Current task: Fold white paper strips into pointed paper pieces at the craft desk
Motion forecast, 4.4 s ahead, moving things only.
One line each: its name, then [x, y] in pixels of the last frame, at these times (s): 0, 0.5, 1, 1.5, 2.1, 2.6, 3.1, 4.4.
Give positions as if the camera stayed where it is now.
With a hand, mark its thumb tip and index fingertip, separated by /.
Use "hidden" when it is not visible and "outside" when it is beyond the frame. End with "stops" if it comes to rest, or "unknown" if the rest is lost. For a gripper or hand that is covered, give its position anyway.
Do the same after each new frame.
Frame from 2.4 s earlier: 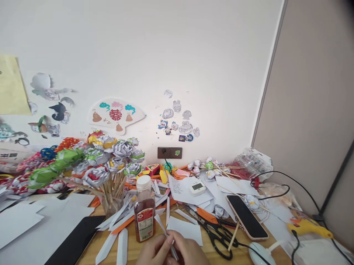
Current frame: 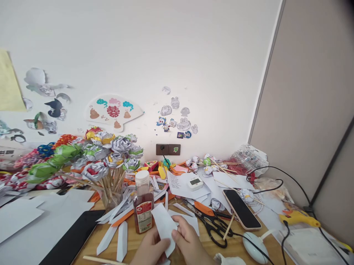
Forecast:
white folded paper strip: [165, 227] [165, 229] [163, 225] [164, 229] [166, 224] [173, 235] [172, 240] [168, 247]
left hand: [176, 233]/[173, 235] [176, 231]/[171, 235] [174, 228]/[168, 234] [172, 232]/[168, 237] [175, 240]/[171, 243] [161, 215]/[166, 222] [170, 229]/[171, 239] [171, 225]/[166, 241]
right hand: [171, 231]/[168, 222] [175, 227]/[168, 221] [169, 233]/[168, 218] [171, 230]/[168, 220] [181, 217]/[178, 216] [188, 217]/[180, 221] [177, 220]/[171, 221] [171, 231]/[171, 230]

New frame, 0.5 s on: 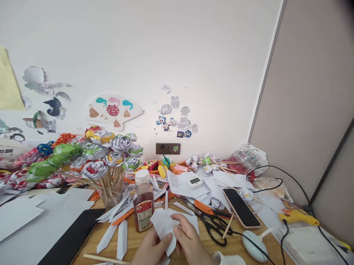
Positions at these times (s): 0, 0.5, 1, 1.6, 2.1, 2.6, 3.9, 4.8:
white folded paper strip: [165, 227] [162, 224] [164, 228] [165, 223] [173, 233] [172, 239] [168, 245] [169, 249]
left hand: [176, 229]/[171, 234] [173, 227]/[168, 233] [172, 231]/[168, 235] [174, 238]/[171, 242] [160, 214]/[166, 221] [170, 228]/[170, 237] [170, 224]/[166, 239] [173, 226]/[169, 241]
right hand: [175, 225]/[168, 220] [169, 232]/[168, 217] [171, 229]/[168, 219] [181, 216]/[178, 215] [188, 215]/[180, 220] [177, 218]/[171, 220] [171, 230]/[171, 228] [172, 226]/[176, 232]

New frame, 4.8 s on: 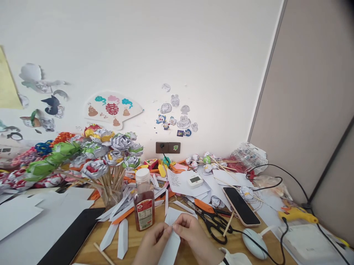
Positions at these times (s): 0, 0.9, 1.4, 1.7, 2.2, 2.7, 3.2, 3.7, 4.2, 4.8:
white folded paper strip: [170, 247] [168, 247] [167, 246] [168, 249] [165, 246] [166, 246] [167, 246] [173, 226] [168, 216] [172, 218]
left hand: [174, 225]/[170, 240] [174, 227]/[171, 239] [174, 225]/[168, 237] [173, 225]/[167, 238] [168, 221]/[164, 232] [172, 227]/[170, 234] [171, 219]/[168, 236] [177, 228]/[173, 241] [174, 222]/[170, 234] [179, 233]/[174, 239]
right hand: [173, 224]/[177, 230] [173, 225]/[181, 236] [174, 231]/[181, 240] [174, 235]/[182, 243] [172, 234]/[181, 242] [172, 237]/[181, 247] [172, 238]/[182, 246] [179, 215]/[184, 229] [169, 241]/[169, 237] [172, 227]/[173, 233]

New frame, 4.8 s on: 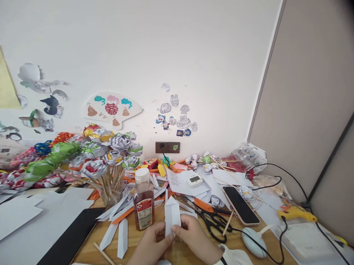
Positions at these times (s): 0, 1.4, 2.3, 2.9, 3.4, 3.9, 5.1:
white folded paper strip: [172, 217] [169, 217] [169, 227] [169, 237] [172, 242] [170, 244] [173, 246]
left hand: [179, 233]/[174, 238] [176, 231]/[174, 230] [169, 225]/[163, 232] [171, 222]/[169, 233] [172, 225]/[170, 242] [170, 220]/[166, 234] [173, 225]/[167, 239]
right hand: [171, 226]/[172, 233] [176, 223]/[182, 234] [180, 216]/[178, 218] [175, 222]/[173, 221] [173, 226]/[168, 227] [173, 232]/[165, 217] [175, 227]/[175, 234]

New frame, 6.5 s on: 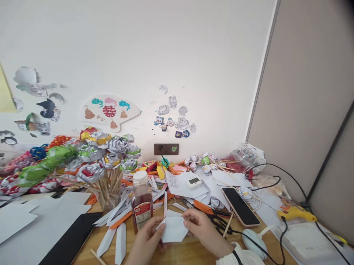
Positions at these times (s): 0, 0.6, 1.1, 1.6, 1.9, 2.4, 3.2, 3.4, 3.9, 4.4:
white folded paper strip: [174, 229] [173, 229] [174, 228] [173, 233] [174, 236] [175, 236] [176, 234] [176, 235] [176, 235] [174, 240]
left hand: [168, 222]/[168, 224] [169, 223]/[170, 223] [167, 222]/[169, 219] [170, 223]/[168, 231] [173, 228]/[171, 233] [172, 229]/[169, 234] [172, 233]/[171, 243] [172, 234]/[169, 248] [174, 239]/[175, 238] [174, 232]/[172, 243]
right hand: [183, 220]/[181, 220] [182, 221]/[178, 220] [183, 219]/[178, 218] [182, 222]/[178, 222] [180, 224]/[179, 232] [180, 225]/[181, 232] [182, 224]/[182, 231] [182, 224]/[182, 232] [181, 226]/[181, 232] [181, 228]/[180, 234]

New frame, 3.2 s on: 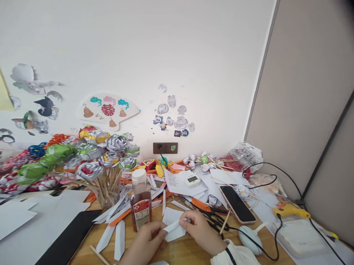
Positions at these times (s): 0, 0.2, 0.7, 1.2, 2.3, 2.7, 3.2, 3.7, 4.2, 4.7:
white folded paper strip: [174, 230] [174, 231] [174, 232] [172, 236] [174, 233] [172, 241] [171, 245] [171, 243] [168, 249] [168, 247]
left hand: [170, 230]/[169, 239] [170, 231]/[167, 244] [172, 235]/[173, 235] [172, 229]/[170, 239] [172, 229]/[167, 236] [174, 234]/[169, 242] [173, 235]/[169, 245] [172, 234]/[167, 244] stops
right hand: [180, 221]/[181, 228] [180, 221]/[180, 228] [179, 223]/[179, 229] [179, 225]/[178, 231] [181, 222]/[180, 228] [177, 228]/[176, 234] [176, 228]/[175, 232] [178, 224]/[177, 231] [173, 234]/[171, 239] [173, 235]/[170, 237]

